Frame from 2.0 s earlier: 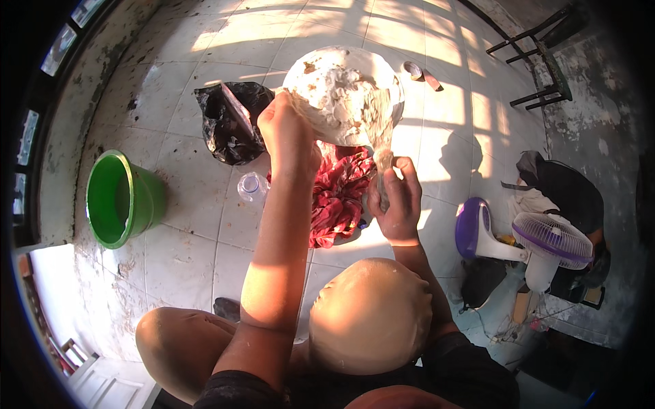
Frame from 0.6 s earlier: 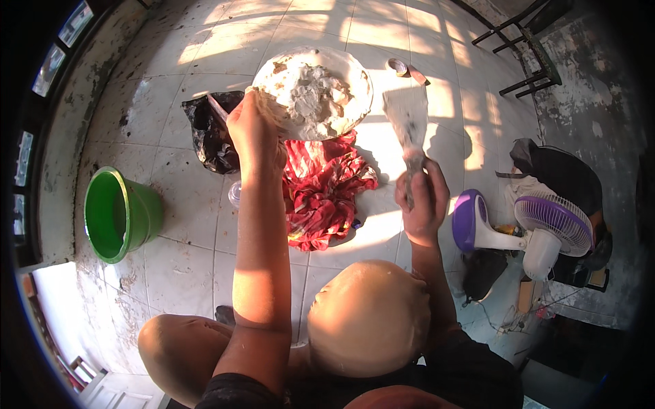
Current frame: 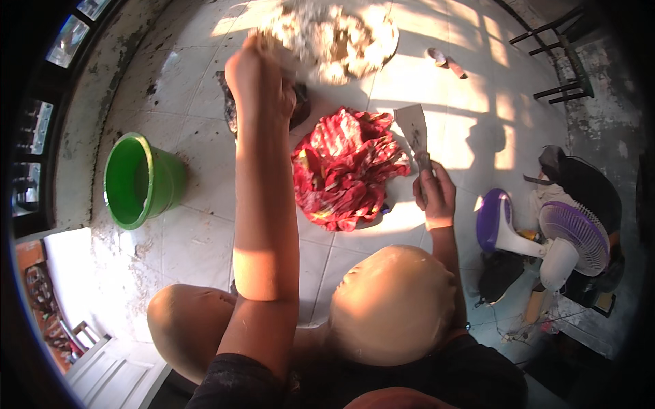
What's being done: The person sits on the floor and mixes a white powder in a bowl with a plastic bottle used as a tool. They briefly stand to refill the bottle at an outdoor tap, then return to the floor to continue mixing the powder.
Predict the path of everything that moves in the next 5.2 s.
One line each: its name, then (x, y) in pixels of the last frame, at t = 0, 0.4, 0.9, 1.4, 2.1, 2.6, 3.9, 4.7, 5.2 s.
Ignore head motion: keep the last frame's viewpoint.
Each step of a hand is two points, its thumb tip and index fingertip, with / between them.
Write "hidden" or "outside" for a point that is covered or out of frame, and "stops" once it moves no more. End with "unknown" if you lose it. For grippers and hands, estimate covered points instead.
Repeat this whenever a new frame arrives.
round white bowl of plaster mix: (325, 41) (269, 87) (216, 143) (225, 163) (245, 164) (246, 164) (206, 156) (211, 111) (226, 108)
putty knife: (418, 146) (350, 156) hidden hidden hidden hidden (318, 171) (332, 172) (355, 140)
clear plastic bottle: (273, 168) (273, 168) (273, 168) (296, 162) (223, 178) (233, 175) (266, 132) hidden hidden
left hand: (256, 32)/(269, 32) outside (160, 149)/(175, 136) (175, 174)/(192, 160) (196, 165)/(211, 158) (199, 165)/(213, 158) (154, 171)/(168, 155) (144, 118)/(173, 102) (142, 115)/(171, 99)
right hand: (425, 169)/(417, 158) (364, 173)/(362, 174) (295, 191)/(293, 150) (304, 176)/(311, 144) (299, 187)/(290, 146) (305, 186)/(289, 139) (270, 138)/(285, 107) (342, 186)/(351, 165) (381, 161)/(385, 155)

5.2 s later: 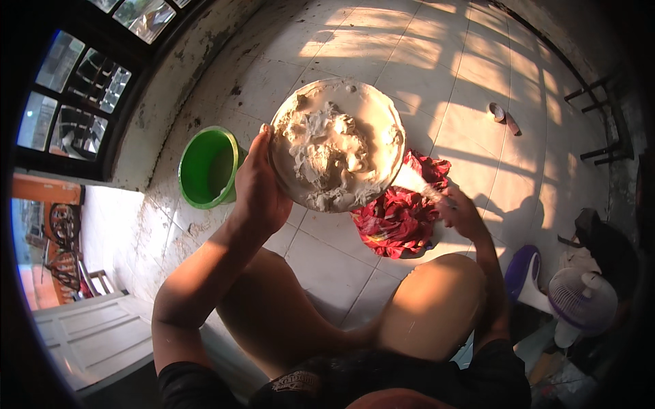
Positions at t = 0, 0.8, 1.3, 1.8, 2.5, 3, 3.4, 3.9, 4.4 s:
round white bowl of plaster mix: (337, 144) (347, 152) (349, 161) (346, 156) (337, 136) (329, 128) (325, 123) (344, 131) (348, 141)
putty knife: (422, 186) (419, 195) (397, 167) (355, 192) (451, 156) (418, 172) (364, 181) (378, 150) (388, 167)
left hand: (265, 129)/(291, 123) (278, 141)/(307, 134) (285, 140)/(314, 139) (281, 139)/(308, 136) (274, 134)/(304, 126) (273, 134)/(304, 120) (280, 136)/(301, 118) (291, 137)/(320, 119) (287, 135)/(319, 123)
right hand: (437, 205)/(441, 201) (473, 223)/(457, 191) (433, 188)/(426, 147) (421, 227)/(383, 198) (528, 169)/(502, 143) (493, 181)/(471, 162) (424, 208)/(414, 176) (426, 171)/(416, 122) (470, 203)/(444, 157)

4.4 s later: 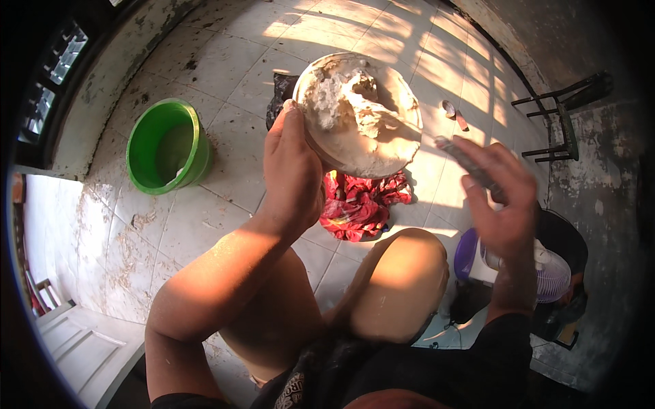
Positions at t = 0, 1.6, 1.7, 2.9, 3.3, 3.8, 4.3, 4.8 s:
round white bowl of plaster mix: (356, 115) (376, 146) (375, 146) (371, 142) (379, 149) (348, 118) (332, 104) (352, 87)
putty knife: (430, 139) (403, 112) (403, 114) (443, 105) (423, 102) (387, 128) (442, 118) (483, 107)
left hand: (293, 101)/(323, 94) (309, 104)/(342, 107) (309, 104)/(341, 108) (299, 101)/(328, 104) (317, 103)/(348, 114) (278, 92)/(307, 92) (256, 87)/(283, 84) (278, 63)/(303, 57)
right hand: (472, 178)/(459, 138) (451, 143)/(418, 112) (452, 146)/(419, 115) (471, 90)/(461, 96) (444, 93)/(430, 96) (425, 170)/(403, 138) (486, 147)/(477, 119) (527, 128)/(509, 113)

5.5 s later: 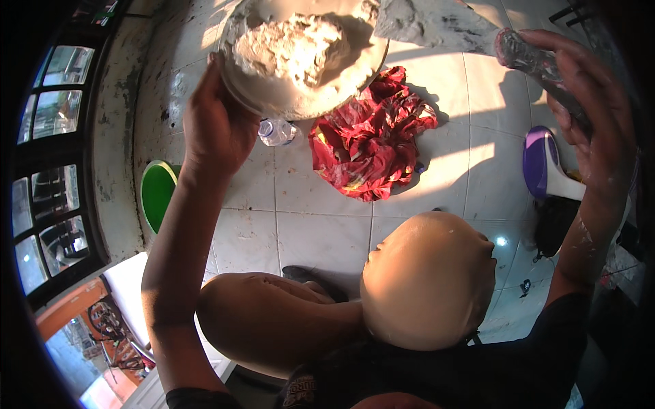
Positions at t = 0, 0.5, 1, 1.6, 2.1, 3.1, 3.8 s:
round white bowl of plaster mix: (304, 53) (355, 139) (355, 132) (358, 122) (350, 121) (348, 115) (343, 108)
putty knife: (486, 41) (446, 153) (409, 157) (374, 128) (417, 127) (390, 135) (367, 131)
left hand: (210, 57)/(252, 40) (304, 128)/(330, 124) (304, 129)/(325, 122) (306, 121)/(325, 113) (298, 119)/(321, 111) (298, 118)/(315, 107) (290, 108)/(311, 98)
right hand: (565, 58)/(533, 38) (484, 158)/(472, 151) (433, 168)/(423, 159) (407, 162)/(386, 144) (447, 141)/(436, 122) (410, 141)/(400, 127) (408, 159)/(379, 144)

